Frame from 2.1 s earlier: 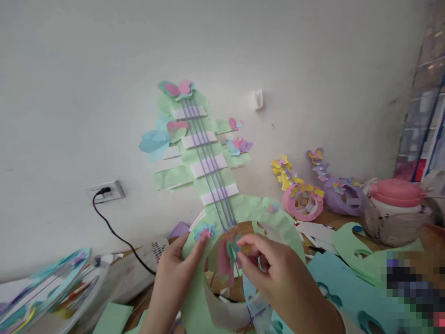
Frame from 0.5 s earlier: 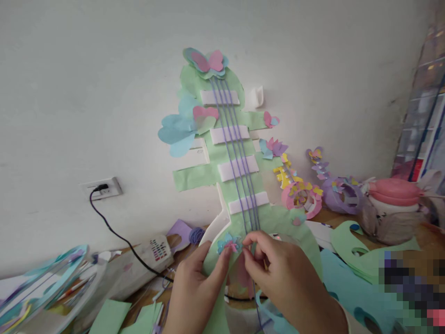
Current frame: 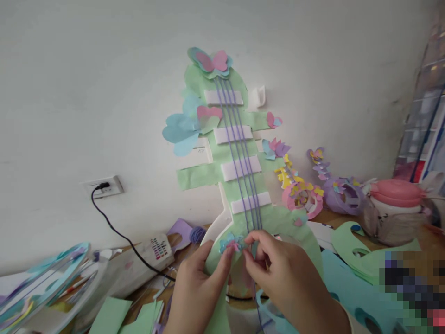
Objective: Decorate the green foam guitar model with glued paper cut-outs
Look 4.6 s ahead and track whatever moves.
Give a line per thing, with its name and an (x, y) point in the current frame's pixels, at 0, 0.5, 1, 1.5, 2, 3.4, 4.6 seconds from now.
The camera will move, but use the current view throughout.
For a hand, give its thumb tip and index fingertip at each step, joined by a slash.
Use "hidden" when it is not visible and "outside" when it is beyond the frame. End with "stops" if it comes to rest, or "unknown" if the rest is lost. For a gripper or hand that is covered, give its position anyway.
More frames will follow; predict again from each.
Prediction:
right hand: (250, 250)/(245, 248) (249, 247)/(244, 249) (248, 251)/(247, 256) (248, 249)/(247, 254) (250, 254)/(247, 260) (250, 251)/(245, 254) (253, 252)/(250, 258)

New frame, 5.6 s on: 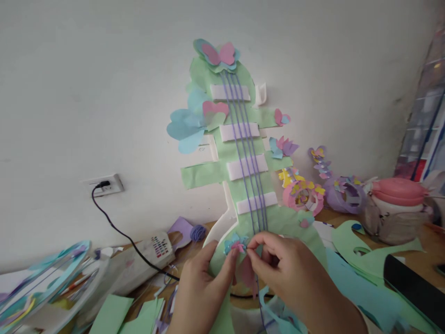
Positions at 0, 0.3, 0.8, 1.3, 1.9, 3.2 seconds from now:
right hand: (251, 251)/(249, 262) (252, 251)/(250, 260) (250, 251)/(249, 259) (255, 249)/(252, 254) (254, 252)/(249, 255) (263, 242)/(260, 247)

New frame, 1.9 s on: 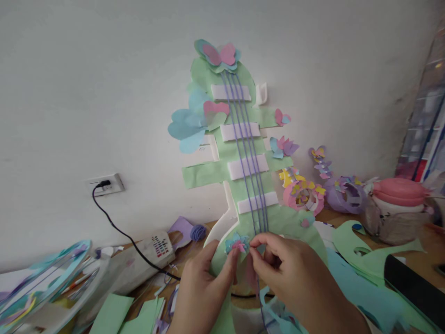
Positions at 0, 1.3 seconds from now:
left hand: (238, 250)/(234, 268) (233, 242)/(230, 262)
right hand: (254, 251)/(250, 254) (263, 242)/(261, 247)

